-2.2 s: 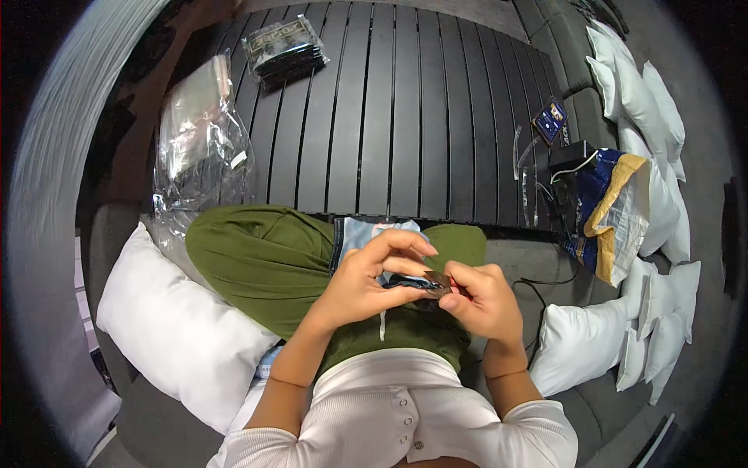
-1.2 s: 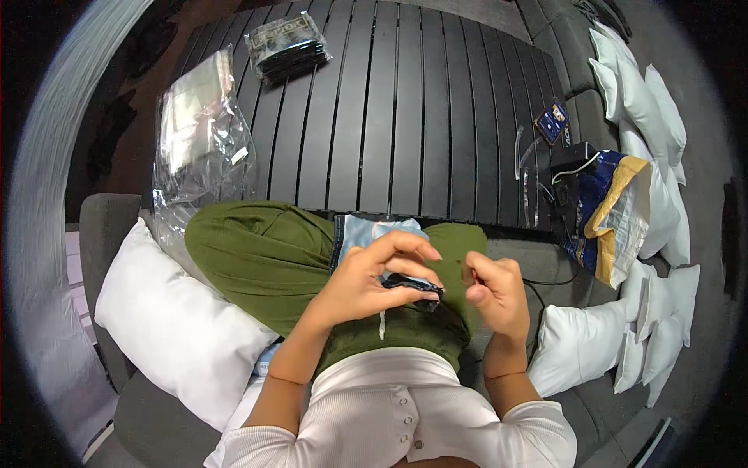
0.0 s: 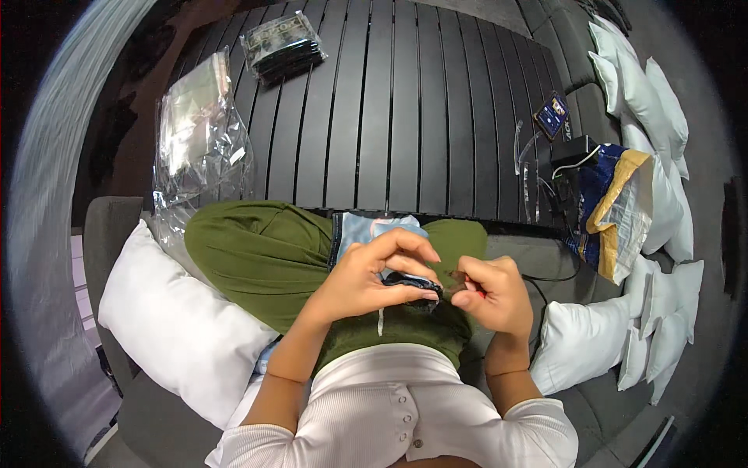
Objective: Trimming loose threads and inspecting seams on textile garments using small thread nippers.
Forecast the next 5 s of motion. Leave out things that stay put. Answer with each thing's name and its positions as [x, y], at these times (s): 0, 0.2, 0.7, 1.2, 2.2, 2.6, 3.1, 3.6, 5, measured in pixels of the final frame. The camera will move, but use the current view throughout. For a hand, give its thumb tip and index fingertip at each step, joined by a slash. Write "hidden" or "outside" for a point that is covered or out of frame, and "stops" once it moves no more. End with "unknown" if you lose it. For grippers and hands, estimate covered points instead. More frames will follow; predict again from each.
red-handled thread nippers: [463, 282] [456, 288] [462, 282] [485, 187] [478, 189] stops
camouflage fabric tube with light blue lining: [386, 232] [386, 231] [386, 231] [401, 242] [388, 261] [386, 250] [369, 256] [388, 246] [394, 266]
left hand: [424, 293]/[422, 259] [424, 293]/[420, 257] [425, 296]/[424, 261] [414, 293]/[404, 276] [382, 237]/[371, 243] [335, 215]/[336, 201] [269, 263]/[287, 255] [300, 239]/[314, 241] [395, 248]/[391, 263]
right hand: [445, 300]/[477, 288] [437, 303]/[474, 293] [451, 295]/[474, 290] [479, 189]/[489, 177] [414, 251]/[415, 219] [446, 255]/[432, 222] [457, 253]/[445, 246] [479, 245]/[465, 245] [428, 288]/[417, 258]

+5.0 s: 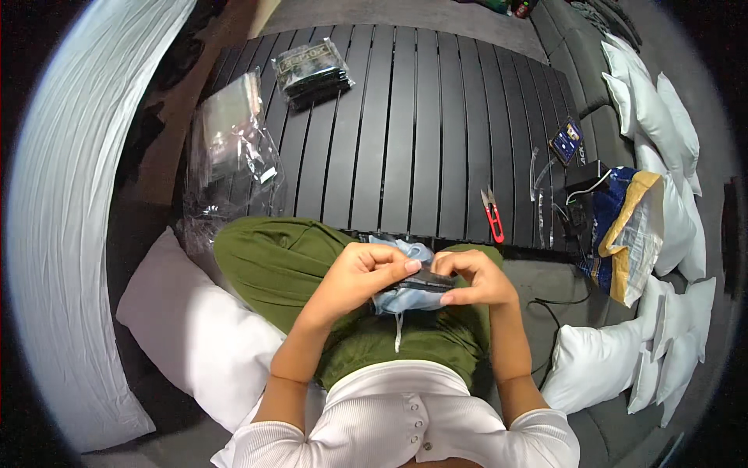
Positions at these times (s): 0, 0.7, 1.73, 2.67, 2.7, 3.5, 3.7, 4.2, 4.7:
camouflage fabric tube with light blue lining: [411, 284] [414, 281] [412, 266] [413, 272] [416, 277] [415, 284] [416, 284] [430, 281] [427, 273]
left hand: [413, 267]/[409, 281] [377, 273]/[353, 285] [432, 323]/[426, 309] [421, 330]/[398, 317] [415, 335]/[390, 321] [374, 306]/[360, 306] [373, 305]/[360, 306] [434, 323]/[431, 322] [434, 294]/[425, 308]
right hand: [442, 306]/[433, 278] [472, 301]/[477, 292] [467, 307]/[464, 300] [451, 304]/[458, 298] [453, 309]/[460, 299] [476, 304]/[480, 294] [476, 303]/[481, 295] [489, 298]/[476, 293] [483, 209]/[500, 195]

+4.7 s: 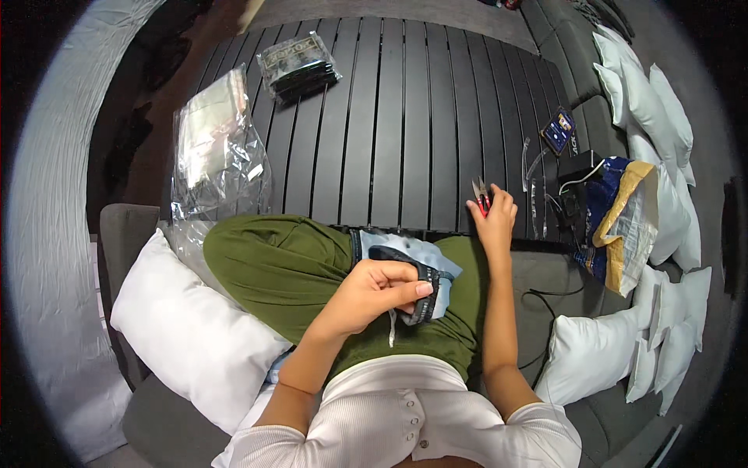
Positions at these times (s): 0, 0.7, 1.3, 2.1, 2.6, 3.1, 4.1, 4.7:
red-handled thread nippers: [482, 200] [481, 235] [449, 270] [448, 258] [478, 251] [480, 186] [485, 173] [485, 173]
camouflage fabric tube with light blue lining: [421, 269] [411, 253] [406, 249] [407, 248] [413, 253] [389, 262] [336, 268] [350, 228]
left hand: [428, 290]/[419, 304] [429, 271]/[423, 276] [420, 267]/[420, 261] [419, 266]/[421, 261] [420, 260]/[424, 262] [344, 232]/[355, 230] [203, 258]/[221, 235] [218, 222]/[225, 212]
right hand: [476, 201]/[493, 187] [472, 242]/[471, 229] [434, 275]/[452, 274] [438, 262]/[459, 270] [468, 255]/[481, 262] [476, 194]/[492, 185] [477, 187]/[467, 192] [440, 291]/[444, 252]

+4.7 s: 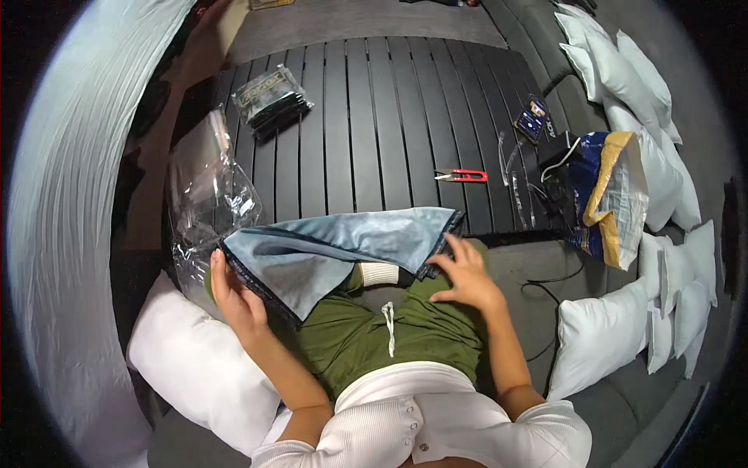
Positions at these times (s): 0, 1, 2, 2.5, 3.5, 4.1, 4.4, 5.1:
camouflage fabric tube with light blue lining: [339, 249] [364, 230] [392, 231] [389, 244] [390, 273] [404, 228] [417, 241] [403, 221]
left hand: [215, 258]/[221, 249] [235, 218]/[243, 213] [235, 239]/[240, 238] [259, 236]/[256, 228] [482, 377]/[483, 372] [394, 246]/[392, 241] [307, 207]/[308, 214] [315, 200]/[290, 187]
right hand: [436, 297]/[435, 259] [493, 200]/[488, 197] [536, 203]/[528, 197] [479, 259]/[479, 201] [428, 300]/[413, 290] [413, 214]/[385, 207] [545, 240]/[521, 216] [500, 191]/[503, 179]

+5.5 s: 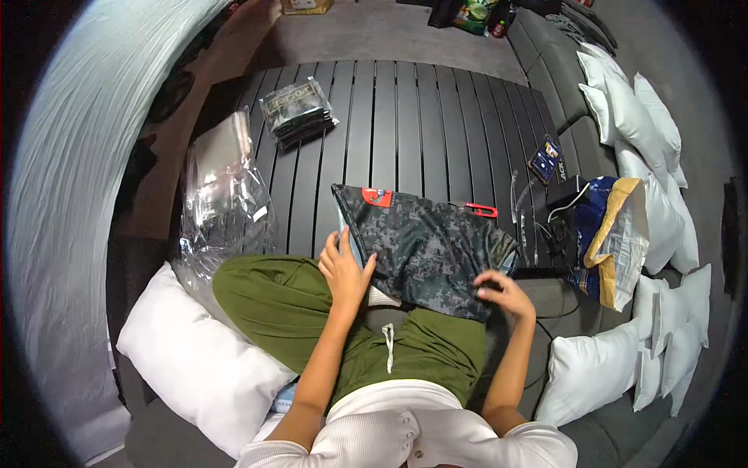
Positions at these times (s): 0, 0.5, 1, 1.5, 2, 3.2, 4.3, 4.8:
camouflage fabric tube with light blue lining: [423, 248] [427, 260] [416, 248] [409, 252] [408, 256] [422, 250] [409, 321] [434, 315]
left hand: [370, 255]/[345, 229] [295, 229]/[301, 218] [354, 250]/[331, 224] [297, 202]/[295, 184] [335, 247]/[324, 224] [286, 234]/[326, 217] [396, 342]/[420, 304] [408, 322]/[408, 313]
right hand: [486, 283]/[485, 267] [537, 230]/[538, 219] [492, 260]/[488, 251] [517, 223]/[517, 206] [494, 292]/[494, 289] [538, 252]/[540, 234] [445, 303]/[450, 307] [527, 296]/[512, 297]

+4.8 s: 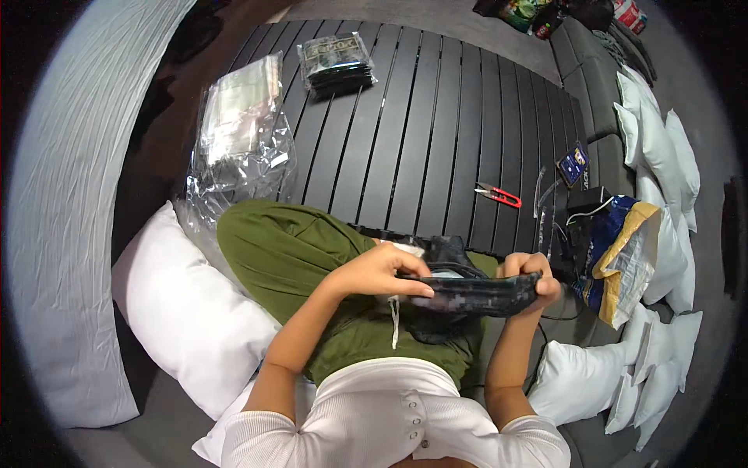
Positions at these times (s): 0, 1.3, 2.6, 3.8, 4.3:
camouflage fabric tube with light blue lining: [456, 292] [445, 291] [466, 301] [435, 279] [437, 276]
left hand: [428, 296]/[427, 286] [441, 314]/[432, 315] [413, 317]/[420, 310] [467, 342]/[479, 322] [469, 341]/[476, 329]
right hand: [551, 289]/[534, 289] [475, 323]/[478, 313] [563, 306]/[550, 295] [483, 333]/[526, 342] [475, 340]/[515, 346]

